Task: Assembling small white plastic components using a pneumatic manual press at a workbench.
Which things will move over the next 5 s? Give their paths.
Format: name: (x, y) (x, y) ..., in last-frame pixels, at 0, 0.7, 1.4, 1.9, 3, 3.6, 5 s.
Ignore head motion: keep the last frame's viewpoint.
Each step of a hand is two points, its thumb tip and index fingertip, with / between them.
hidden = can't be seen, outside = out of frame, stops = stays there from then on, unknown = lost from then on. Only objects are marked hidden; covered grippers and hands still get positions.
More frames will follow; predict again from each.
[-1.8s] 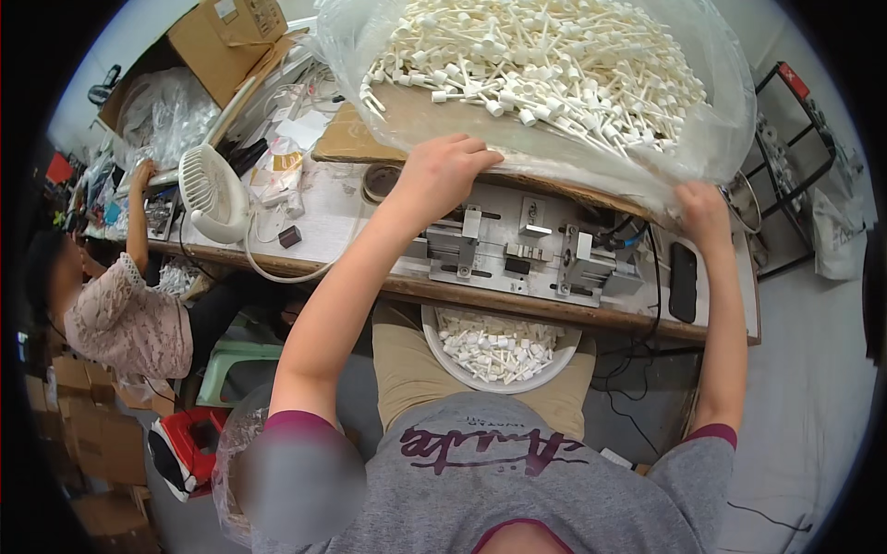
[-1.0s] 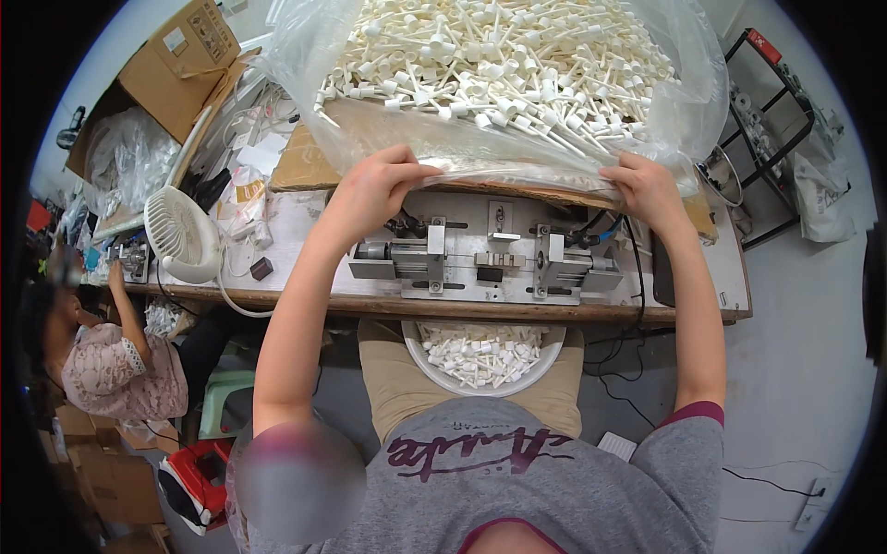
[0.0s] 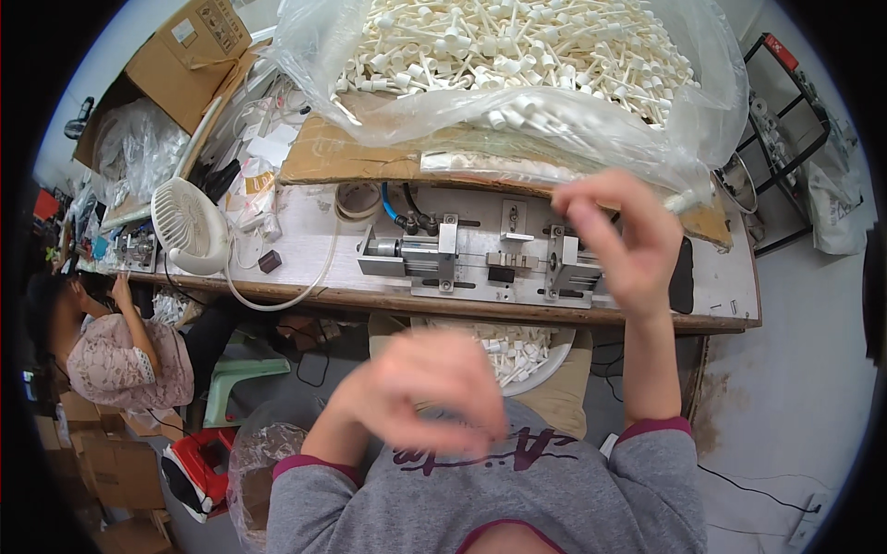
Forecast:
large clear plastic bag of white parts: (510, 72) (510, 72) (519, 95) (402, 117) stops
white plastic capped stem: hidden hidden hidden hidden hidden (590, 164) (545, 266)
left hand: (472, 457)/(503, 430) (451, 524)/(480, 502) (409, 157)/(440, 137) (421, 125)/(435, 96) (508, 295)/(512, 265) (498, 313)/(502, 291) (502, 307)/(508, 284)
right hand: (574, 208)/(566, 193) (569, 285)/(565, 271) (592, 165)/(573, 154) (591, 130)/(585, 119) (562, 143)/(559, 125) (576, 173)/(588, 147) (537, 296)/(547, 278)

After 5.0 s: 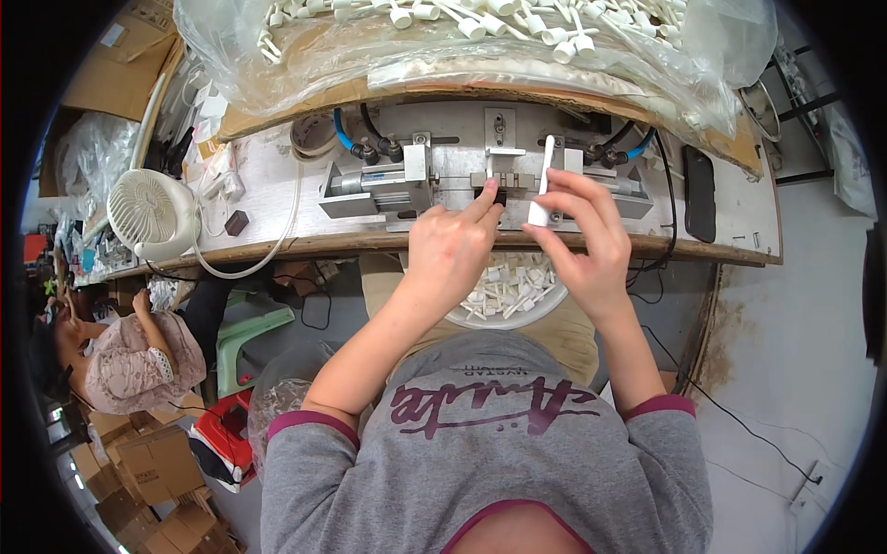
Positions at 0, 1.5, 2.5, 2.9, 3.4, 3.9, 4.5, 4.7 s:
white plastic capped stem: hidden (513, 140) (487, 167) hidden hidden hidden hidden hidden
white plastic capped stem: hidden hidden (619, 23) (541, 69) (483, 175) (492, 173) (488, 180) hidden
white plastic capped stem: hidden hidden hidden hidden (598, 107) (572, 157) (522, 194) (487, 202)
white plastic capped stem: hidden hidden hidden hidden hidden (565, 131) (513, 186) (549, 191)
left hand: (495, 236)/(500, 209) (511, 181)/(520, 146) (524, 217)/(514, 181) (526, 121)/(502, 87) (487, 238)/(493, 210) (485, 229)/(496, 210) (518, 242)/(518, 196) (499, 247)/(493, 216)
right hand: (535, 225)/(546, 202) (570, 40)/(583, 21) (617, 31)/(622, 11) (547, 86)/(545, 49) (581, 138)/(600, 97) (550, 186)/(567, 146) (514, 234)/(519, 203) (532, 227)/(544, 197)

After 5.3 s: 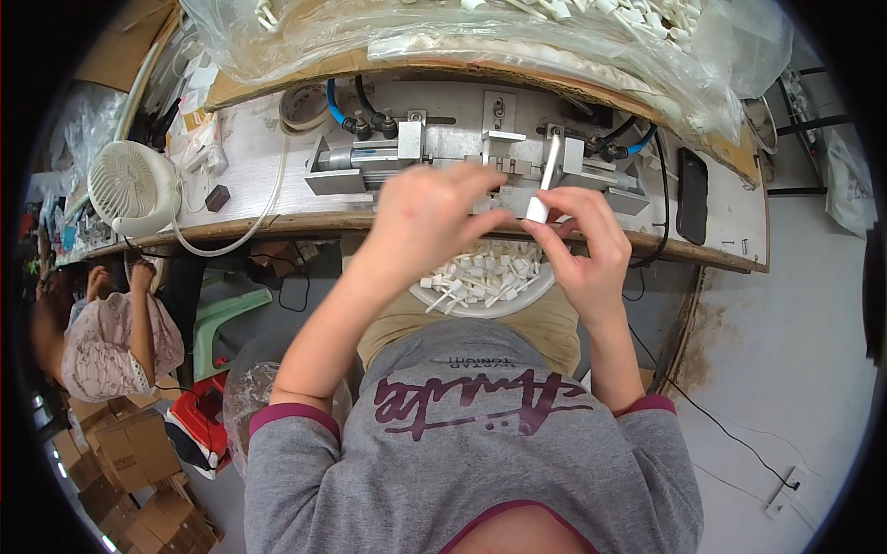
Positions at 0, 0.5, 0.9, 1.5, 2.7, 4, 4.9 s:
white plastic capped stem: (546, 183) (484, 166) (484, 185) hidden hidden hidden hidden
white plastic capped stem: hidden (482, 4) (477, 95) (487, 163) hidden hidden hidden
white plastic capped stem: hidden hidden hidden (537, 15) (484, 187) hidden hidden
left hand: (496, 200)/(494, 172) (491, 8)/outside (478, 135)/(485, 98) (481, 218)/(486, 196) (485, 132)/(492, 97) (456, 5)/outside (460, 189)/(473, 142)
right hand: (530, 224)/(543, 197) (498, 218)/(497, 208) (515, 137)/(520, 115) (543, 35)/(547, 17) (509, 130)/(522, 112) (490, 223)/(491, 205) (490, 249)/(492, 184)

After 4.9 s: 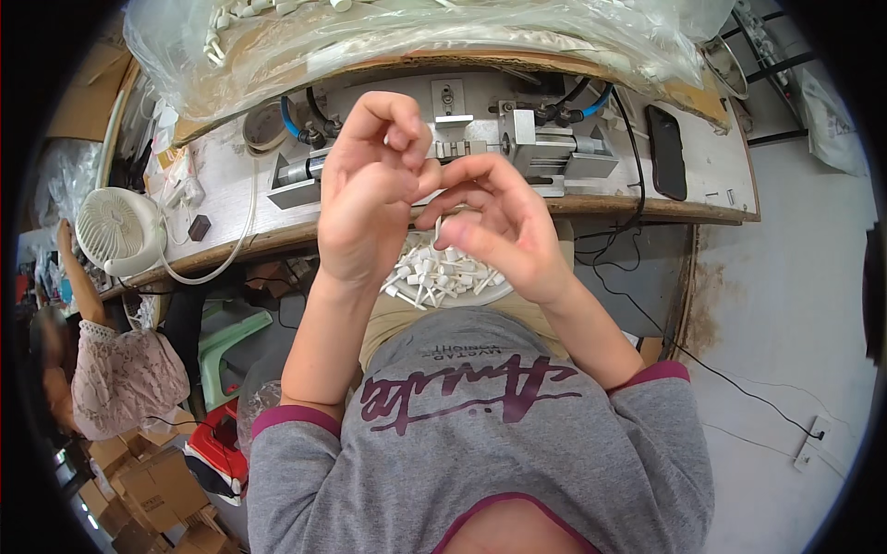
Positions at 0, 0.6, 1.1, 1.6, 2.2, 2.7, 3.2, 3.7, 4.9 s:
white plastic capped stem: hidden hidden hidden hidden hidden outside (454, 153) (444, 166) hidden
white plastic capped stem: hidden hidden hidden hidden hidden hidden hidden (404, 103) (442, 151)
left hand: (394, 176)/(400, 130) (493, 263)/(509, 151) (515, 340)/(537, 179) (492, 363)/(540, 178) (336, 11)/outside outside outside (417, 141)/(408, 99) (448, 202)/(448, 182)
right hand: (442, 230)/(437, 168) (453, 227)/(461, 182) (453, 239)/(454, 207) (450, 240)/(444, 234) (505, 49)/(506, 56) (493, 2)/outside (473, 184)/(464, 164) (458, 209)/(443, 178) outside

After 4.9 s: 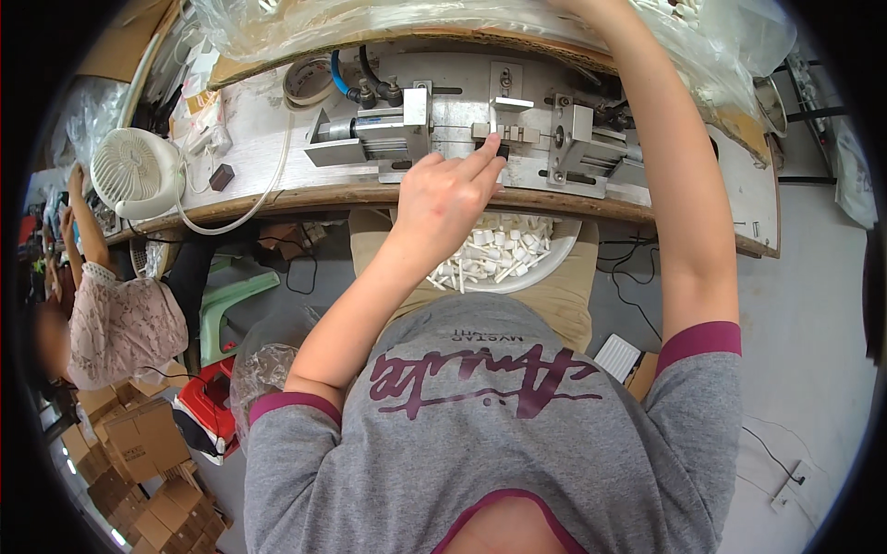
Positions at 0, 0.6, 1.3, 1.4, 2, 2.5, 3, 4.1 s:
white plastic capped stem: hidden hidden (497, 1) (505, 12) (495, 153) (495, 134) hidden hidden
white plastic capped stem: hidden hidden hidden hidden hidden (600, 64) (521, 154) (492, 134)
white plastic capped stem: hidden hidden hidden hidden hidden (623, 67) (541, 162) (554, 176)
white plastic capped stem: hidden hidden hidden hidden hidden (660, 93) (574, 177) (587, 229)
left hand: (492, 185)/(495, 165) (516, 135)/(508, 109) (521, 13)/outside (518, 28)/(513, 7) (498, 201)/(497, 177) (495, 188)/(496, 165) (509, 195)/(516, 161) (488, 186)/(496, 164)
right hand: outside outside outside outside outside (616, 68)/(610, 43) (530, 175)/(529, 144) (524, 207)/(544, 214)

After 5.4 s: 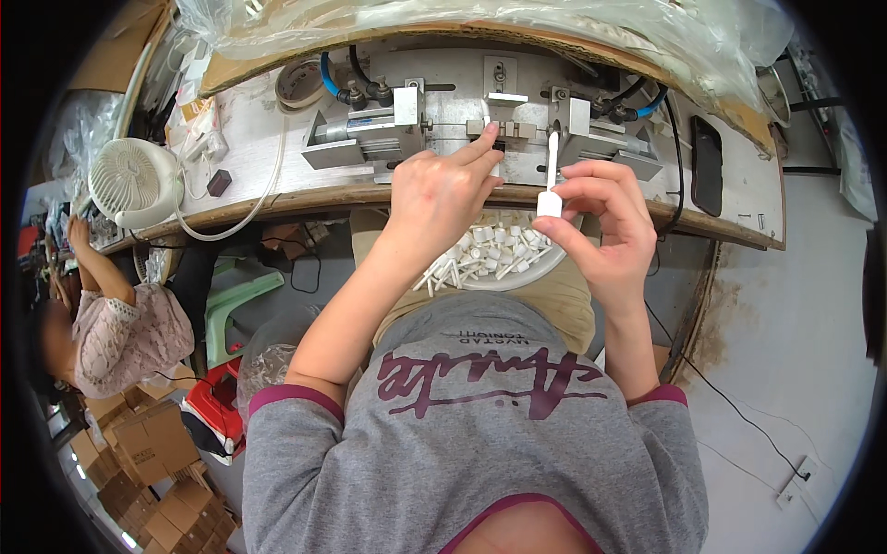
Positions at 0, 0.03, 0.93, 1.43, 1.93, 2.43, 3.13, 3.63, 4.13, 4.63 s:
white plastic capped stem: (488, 127) (488, 126) (455, 193) (473, 231) (441, 346) (245, 172) (234, 165) (238, 159) (243, 151) (251, 140)
white plastic capped stem: (550, 177) (550, 176) (485, 127) hidden hidden hidden hidden hidden hidden hidden
small white plastic tip fragment: hidden hidden hidden hidden hidden (599, 154) (656, 189) (729, 209) hidden hidden
left hand: (496, 179)/(493, 155) (496, 179)/(493, 157) (449, 253)/(450, 208) (459, 284)/(467, 244) (466, 365)/(476, 315) (252, 179)/(245, 161) (256, 152)/(230, 149) (268, 157)/(203, 152) (295, 80)/(275, 52) outside
right hand: (537, 219)/(559, 193) (535, 214)/(557, 189) (480, 184)/(496, 169) (507, 170)/(479, 178) (640, 143)/(605, 144) (624, 153)/(598, 133) (675, 202)/(673, 187) (726, 212)/(731, 213) (772, 190)/(777, 183) outside

